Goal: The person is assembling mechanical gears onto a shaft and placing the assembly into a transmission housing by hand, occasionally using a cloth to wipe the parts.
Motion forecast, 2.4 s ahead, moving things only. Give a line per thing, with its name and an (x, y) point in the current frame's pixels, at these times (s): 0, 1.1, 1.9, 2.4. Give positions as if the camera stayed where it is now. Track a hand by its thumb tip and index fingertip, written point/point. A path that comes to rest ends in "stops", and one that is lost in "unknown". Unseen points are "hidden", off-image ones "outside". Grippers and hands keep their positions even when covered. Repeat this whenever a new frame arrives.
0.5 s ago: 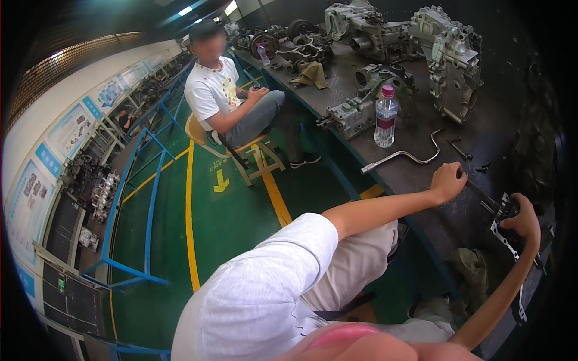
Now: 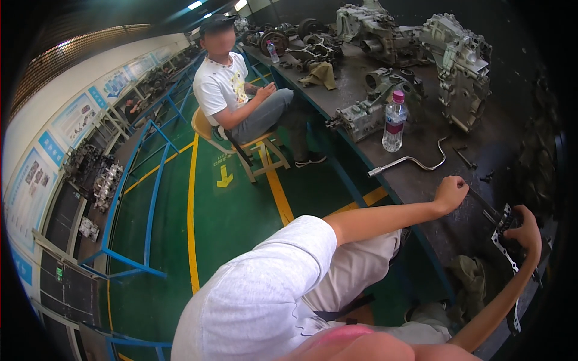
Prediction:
gear shaft assembly with aluminum housing plate: (508, 222) (509, 224) (498, 215) (502, 227)
left hand: (465, 185)/(465, 188) (467, 192)/(465, 183) (467, 195)/(476, 185) (463, 199)/(476, 183)
right hand: (510, 238)/(517, 208) (507, 246)/(517, 214) (495, 230)/(505, 211) (497, 226)/(507, 218)

